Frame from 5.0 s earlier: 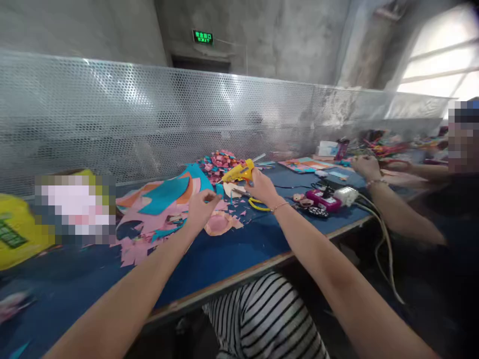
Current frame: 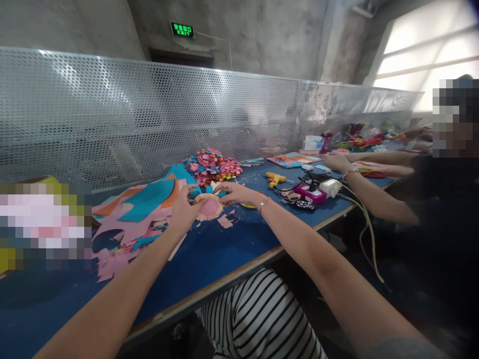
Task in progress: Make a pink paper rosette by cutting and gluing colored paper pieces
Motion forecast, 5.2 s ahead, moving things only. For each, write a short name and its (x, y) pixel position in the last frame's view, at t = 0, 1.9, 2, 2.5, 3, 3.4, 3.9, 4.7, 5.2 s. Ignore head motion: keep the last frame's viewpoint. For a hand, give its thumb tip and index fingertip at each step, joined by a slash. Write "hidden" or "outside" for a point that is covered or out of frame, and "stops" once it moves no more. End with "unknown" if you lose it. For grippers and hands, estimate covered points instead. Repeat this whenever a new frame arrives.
round pink and peach paper rosette: (209, 206) (210, 202) (210, 201) (210, 200) (211, 201) (212, 201) (213, 202) (214, 217) (211, 222)
small teal paper loop: (221, 193) (211, 187) (212, 186) (212, 185) (211, 185) (212, 185) (211, 186) (229, 224) (228, 227)
left hand: (207, 199)/(199, 186) (207, 199)/(199, 202) (207, 198)/(199, 203) (209, 197)/(199, 204) (210, 199)/(202, 192) (208, 198)/(198, 188) (207, 197)/(197, 190) (192, 205)/(192, 200) (185, 212)/(190, 211)
right hand: (219, 203)/(215, 195) (216, 196)/(213, 187) (216, 196)/(213, 188) (216, 195)/(214, 187) (217, 196)/(213, 187) (218, 194)/(214, 187) (217, 195)/(214, 188) (231, 189)/(231, 191) (218, 207)/(217, 211)

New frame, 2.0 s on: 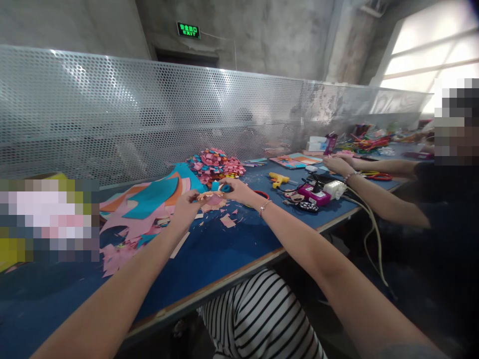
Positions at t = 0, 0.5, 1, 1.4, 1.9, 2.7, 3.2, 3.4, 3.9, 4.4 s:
round pink and peach paper rosette: (213, 200) (213, 199) (214, 200) (215, 200) (216, 201) (216, 216) (213, 221) stops
small teal paper loop: (216, 185) (215, 184) (214, 184) (215, 184) (214, 185) (231, 224) (230, 227) stops
scissors with red and yellow handles: (260, 196) (260, 196) (260, 196) (260, 196) (260, 196) (260, 196) (260, 196) (260, 196) (251, 201) (249, 203)
left hand: (210, 197)/(202, 202) (212, 196)/(201, 203) (213, 198)/(205, 191) (212, 197)/(201, 187) (210, 196)/(200, 189) (194, 204)/(195, 198) (188, 210)/(193, 210) (186, 206)/(191, 208) (186, 198)/(186, 193) (192, 199)/(197, 190)
right hand: (219, 195)/(216, 187) (219, 194)/(217, 186) (220, 195)/(216, 186) (221, 194)/(217, 186) (220, 194)/(217, 187) (234, 188)/(233, 190) (221, 206)/(220, 210) (226, 201)/(223, 204) (247, 200)/(248, 193) (245, 199)/(246, 195)

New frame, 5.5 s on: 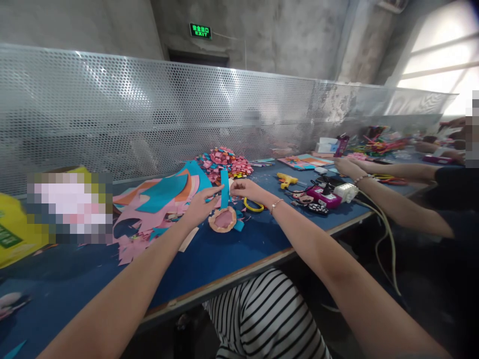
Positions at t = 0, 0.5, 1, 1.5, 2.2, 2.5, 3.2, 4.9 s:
yellow hot glue gun: (287, 179) (287, 179) (284, 178) (280, 178) (274, 180) (276, 167) (242, 169) (243, 170)
teal paper strip: (225, 188) (222, 189) (211, 188) (216, 192) (218, 195) (216, 195) (213, 196) (211, 192)
left hand: (220, 197)/(225, 187) (218, 196)/(221, 189) (210, 197)/(205, 187) (215, 195)/(214, 193) (217, 194)/(215, 197) (216, 194)/(214, 197) (213, 194)/(211, 198) (212, 191)/(210, 194)
right hand: (230, 194)/(232, 194) (232, 196)/(232, 197) (281, 183)/(289, 178) (280, 184)/(287, 178) (272, 183)/(277, 186) (273, 177)/(273, 177) (243, 178)/(248, 172) (248, 179)/(249, 173)

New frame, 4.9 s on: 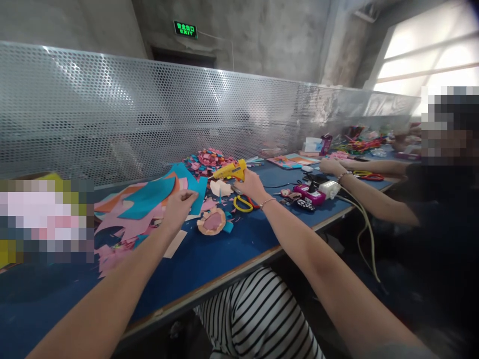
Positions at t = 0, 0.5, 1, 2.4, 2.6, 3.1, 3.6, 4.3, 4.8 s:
yellow hot glue gun: (231, 172) (250, 173) (262, 160) (256, 184) stops
teal paper strip: (199, 195) (197, 190) (198, 192) (203, 194) (205, 194) (207, 194) (210, 195) stops
left hand: (200, 194)/(198, 197) (196, 191)/(195, 191) (197, 190)/(192, 191) (204, 197)/(200, 196) (205, 197)/(203, 197) (209, 196)/(207, 197) (209, 196)/(210, 197) (212, 198)/(206, 201) (212, 199)/(207, 202)
right hand: (237, 180)/(238, 174) (251, 177)/(257, 172) (256, 165)/(265, 165) (206, 200)/(211, 202) (208, 195)/(213, 201) (208, 192)/(219, 200) (209, 192)/(215, 193) (210, 188)/(214, 190) (210, 188)/(214, 188)

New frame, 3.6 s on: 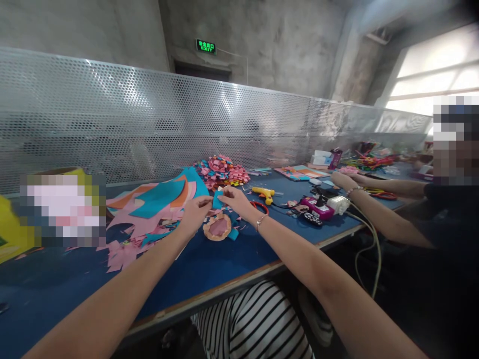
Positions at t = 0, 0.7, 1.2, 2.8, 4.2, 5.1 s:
yellow hot glue gun: (263, 192) (263, 192) (263, 192) (274, 167) (240, 179) (274, 189)
teal paper strip: (218, 200) (219, 198) (219, 197) (215, 195) (216, 199) (215, 189)
right hand: (218, 197)/(223, 198) (219, 194)/(222, 196) (219, 193)/(223, 193) (270, 174)/(271, 173) (246, 187)/(248, 180) (263, 191)/(264, 185)

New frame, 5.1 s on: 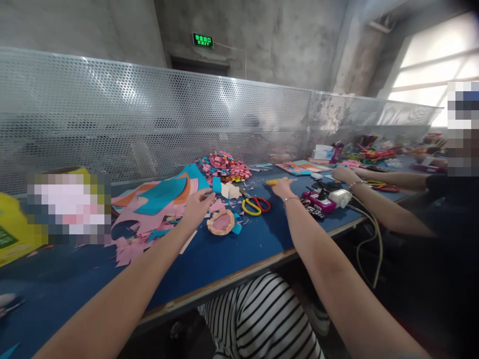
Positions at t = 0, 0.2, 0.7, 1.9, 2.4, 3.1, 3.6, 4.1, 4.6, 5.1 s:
round pink and peach paper rosette: (221, 222) (221, 222) (221, 222) (220, 200) (218, 191) stops
teal paper strip: (217, 185) (217, 181) (227, 186) (246, 178) (235, 186) stops
left hand: (216, 194)/(215, 192) (217, 198)/(218, 188) (223, 205)/(231, 196) (220, 197)/(209, 196) (219, 194)/(207, 193) (220, 195)/(209, 195) (217, 196)/(206, 195) stops
right hand: (264, 186)/(265, 181) (258, 186)/(259, 185) (231, 186)/(234, 188) (247, 177)/(252, 177) (233, 190)/(234, 188) (231, 188)/(233, 186) (229, 194)/(233, 184) unknown

